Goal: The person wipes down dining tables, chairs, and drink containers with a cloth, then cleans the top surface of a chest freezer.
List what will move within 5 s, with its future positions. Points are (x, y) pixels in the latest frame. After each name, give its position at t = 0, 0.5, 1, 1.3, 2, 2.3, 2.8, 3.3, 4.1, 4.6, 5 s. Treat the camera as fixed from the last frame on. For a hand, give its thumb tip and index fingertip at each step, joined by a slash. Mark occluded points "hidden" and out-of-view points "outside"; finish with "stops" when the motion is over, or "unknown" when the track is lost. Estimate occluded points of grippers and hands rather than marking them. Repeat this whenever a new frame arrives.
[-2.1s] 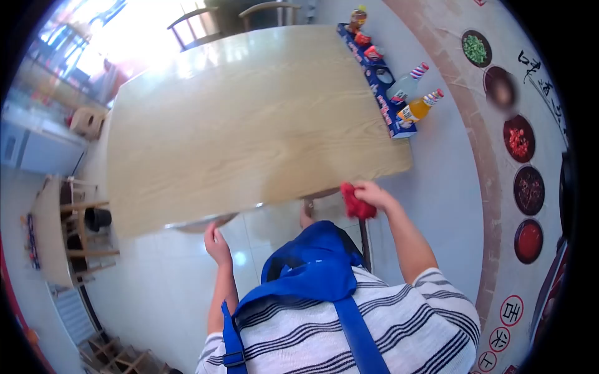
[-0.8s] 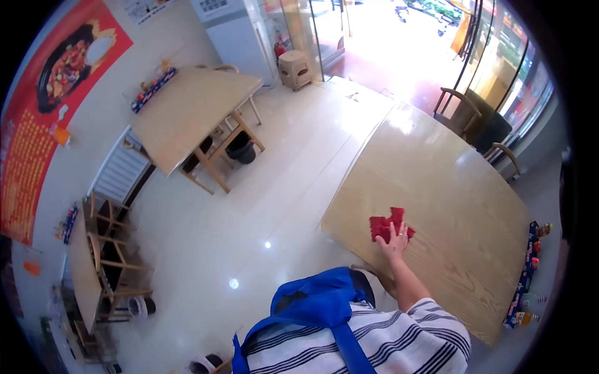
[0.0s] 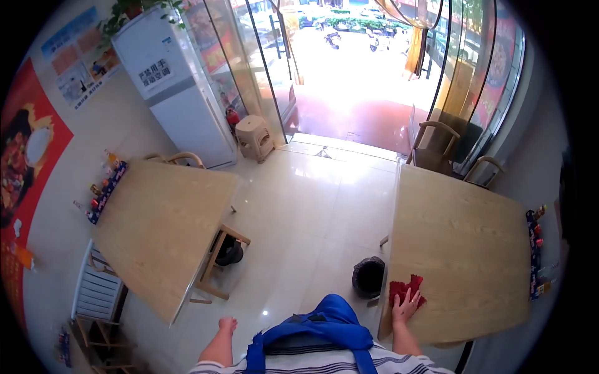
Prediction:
red cleaning cloth: (405, 291) (412, 269) (435, 200) (447, 195) (448, 195) (449, 194) (449, 196) (448, 196) (484, 199) (487, 202) (494, 205)
wooden chair with dark seat: (433, 152) (433, 152) (433, 152) (433, 152) (433, 152) (442, 159) (450, 172) (445, 192) (443, 202) stops
wooden chair with dark seat: (481, 174) (481, 174) (481, 174) (481, 174) (481, 174) (481, 174) (481, 174) (481, 174) (481, 174) (495, 196) (496, 202)
left hand: (231, 317)/(234, 318) (277, 242)/(278, 247) (306, 181)/(304, 185) (344, 130)/(342, 133) (427, 126)/(423, 119) (430, 133)/(423, 130) (442, 153)/(438, 152) (441, 170)/(437, 171) (486, 159)/(480, 161) (486, 178)/(482, 181) (493, 191)/(488, 194)
right hand: (397, 297)/(411, 289) (402, 272)/(419, 266) (429, 195)/(438, 198) (444, 189)/(451, 196) (441, 192)/(451, 195) (442, 191)/(451, 194) (441, 192)/(451, 194) (440, 191)/(450, 194) (481, 194)/(486, 201) (482, 196)/(488, 203) (490, 200)/(496, 207)

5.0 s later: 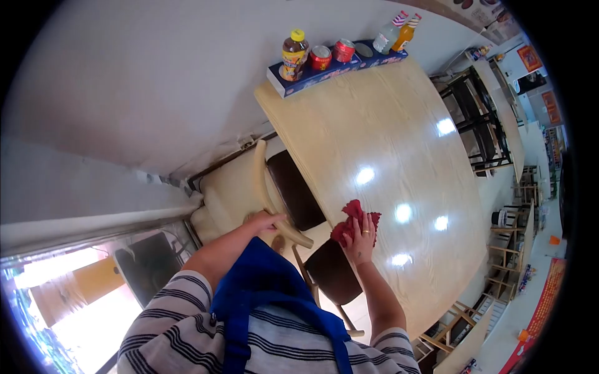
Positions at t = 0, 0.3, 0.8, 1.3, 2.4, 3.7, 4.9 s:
red cleaning cloth: (354, 223) (310, 154) (258, 97) (307, 77) (290, 83) (326, 85) (328, 241)
wooden chair with dark seat: (290, 194) (290, 186) (273, 184) (273, 184) (273, 184) (273, 184) (274, 205)
left hand: (284, 213)/(281, 216) (285, 226)/(272, 238) (300, 171)/(301, 167) (299, 157)/(299, 166) (258, 148)/(260, 155) (270, 118)/(253, 112) (224, 211)/(210, 201)
right hand: (346, 234)/(356, 217) (303, 171)/(308, 152) (256, 107)/(252, 93) (296, 86)/(306, 73) (281, 97)/(291, 81) (315, 95)/(325, 83) (317, 252)/(324, 243)

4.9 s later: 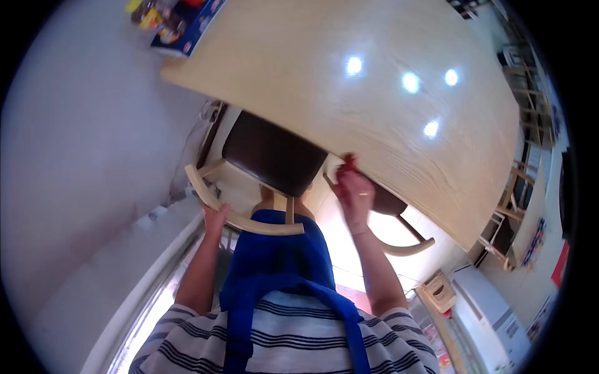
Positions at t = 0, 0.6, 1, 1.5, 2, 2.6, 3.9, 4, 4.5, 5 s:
red cleaning cloth: (346, 173) (232, 137) (304, 125) (280, 107) (262, 176) (284, 179) hidden hidden hidden (357, 203)
wooden chair with dark seat: (270, 161) (239, 142) (239, 144) (247, 143) (258, 142) (265, 145) (261, 165) (258, 163) (245, 166) (260, 154)
left hand: (227, 201)/(211, 199) (209, 191)/(192, 188) (209, 191)/(193, 187) (207, 188)/(193, 184) (209, 185)/(195, 181) (208, 185)/(199, 181) (231, 126)/(225, 126) (232, 127)/(225, 126) (229, 126)/(226, 126) (246, 127)/(242, 125)
right hand: (341, 191)/(342, 179) (233, 148)/(228, 139) (299, 137)/(294, 128) (281, 115)/(277, 106) (269, 189)/(259, 185) (293, 177)/(288, 165) (401, 200)/(401, 195) (401, 202)/(402, 197) (424, 210)/(426, 207) (357, 189)/(355, 189)

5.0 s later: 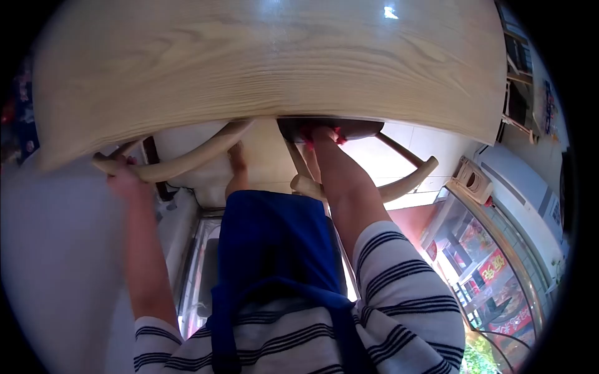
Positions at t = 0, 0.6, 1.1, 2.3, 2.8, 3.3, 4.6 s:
red cleaning cloth: (321, 135) (440, 203) (470, 263) (499, 223) (528, 199) (531, 183) hidden
wooden chair with dark seat: (173, 154) (193, 113) (193, 113) (193, 113) (193, 113) hidden hidden
wooden chair with dark seat and tied string: hidden hidden (515, 111) (515, 111) (515, 111) (515, 111) (514, 124)
left hand: (122, 155)/(120, 155) (272, 187)/(274, 184) (384, 182)/(372, 177) (475, 139)/(474, 134) (504, 162)/(499, 159) (520, 135)/(520, 132) (518, 147)/(519, 145)
right hand: (310, 119)/(310, 119) (451, 210)/(440, 185) (472, 270)/(473, 249) (502, 224)/(501, 216) (530, 202)/(528, 196) (533, 184)/(531, 180) (505, 106)/(506, 101)

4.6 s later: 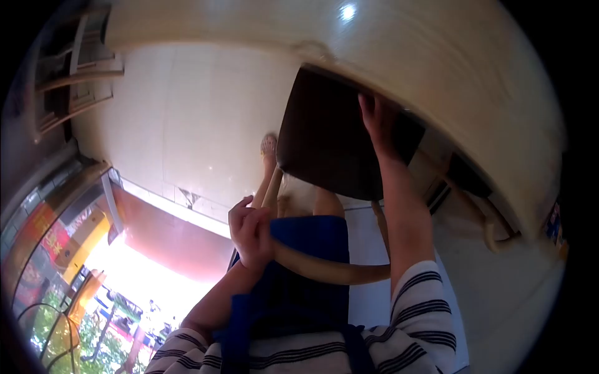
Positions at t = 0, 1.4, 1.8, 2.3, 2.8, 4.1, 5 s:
red cleaning cloth: hidden (368, 164) (410, 190) (465, 260) (416, 296) (474, 189) (449, 212)
wooden chair with dark seat and tied string: (339, 145) (345, 154) (345, 160) (352, 144) (383, 141) stops
wooden chair with dark seat: (473, 187) (473, 187) (473, 187) (480, 217) (467, 227) (458, 213) (458, 213)
left hand: (262, 218)/(266, 210) (262, 220)/(266, 217) (256, 220)/(262, 216) (261, 148)/(267, 140) (487, 222)/(492, 227) (519, 200)/(531, 183) (520, 195)/(531, 180)
right hand: (356, 100)/(366, 86) (360, 166)/(359, 153) (408, 200)/(402, 189) (476, 245)/(496, 235) (421, 285)/(428, 270) (475, 180)/(479, 176) (475, 188)/(479, 180)

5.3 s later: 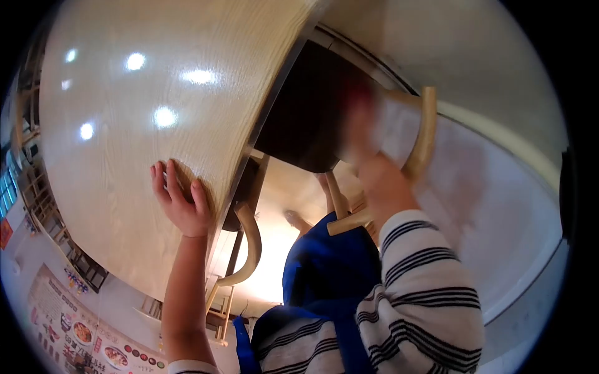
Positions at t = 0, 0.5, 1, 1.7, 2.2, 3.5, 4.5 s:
red cleaning cloth: (356, 96) (311, 184) (324, 162) outside hidden (213, 81) (172, 298)
wooden chair with dark seat: (318, 112) (318, 112) (316, 111) (295, 108) stops
left hand: (193, 182)/(170, 163) (192, 183)/(166, 164) (188, 185)/(164, 167) (193, 189)/(166, 169) (193, 189)/(166, 170) (180, 203)/(150, 191) (238, 333)/(237, 329)
right hand: (357, 107)/(364, 101) (317, 196)/(317, 184) (345, 174)/(343, 164) outside outside (243, 113)/(219, 95) (175, 299)/(170, 299)

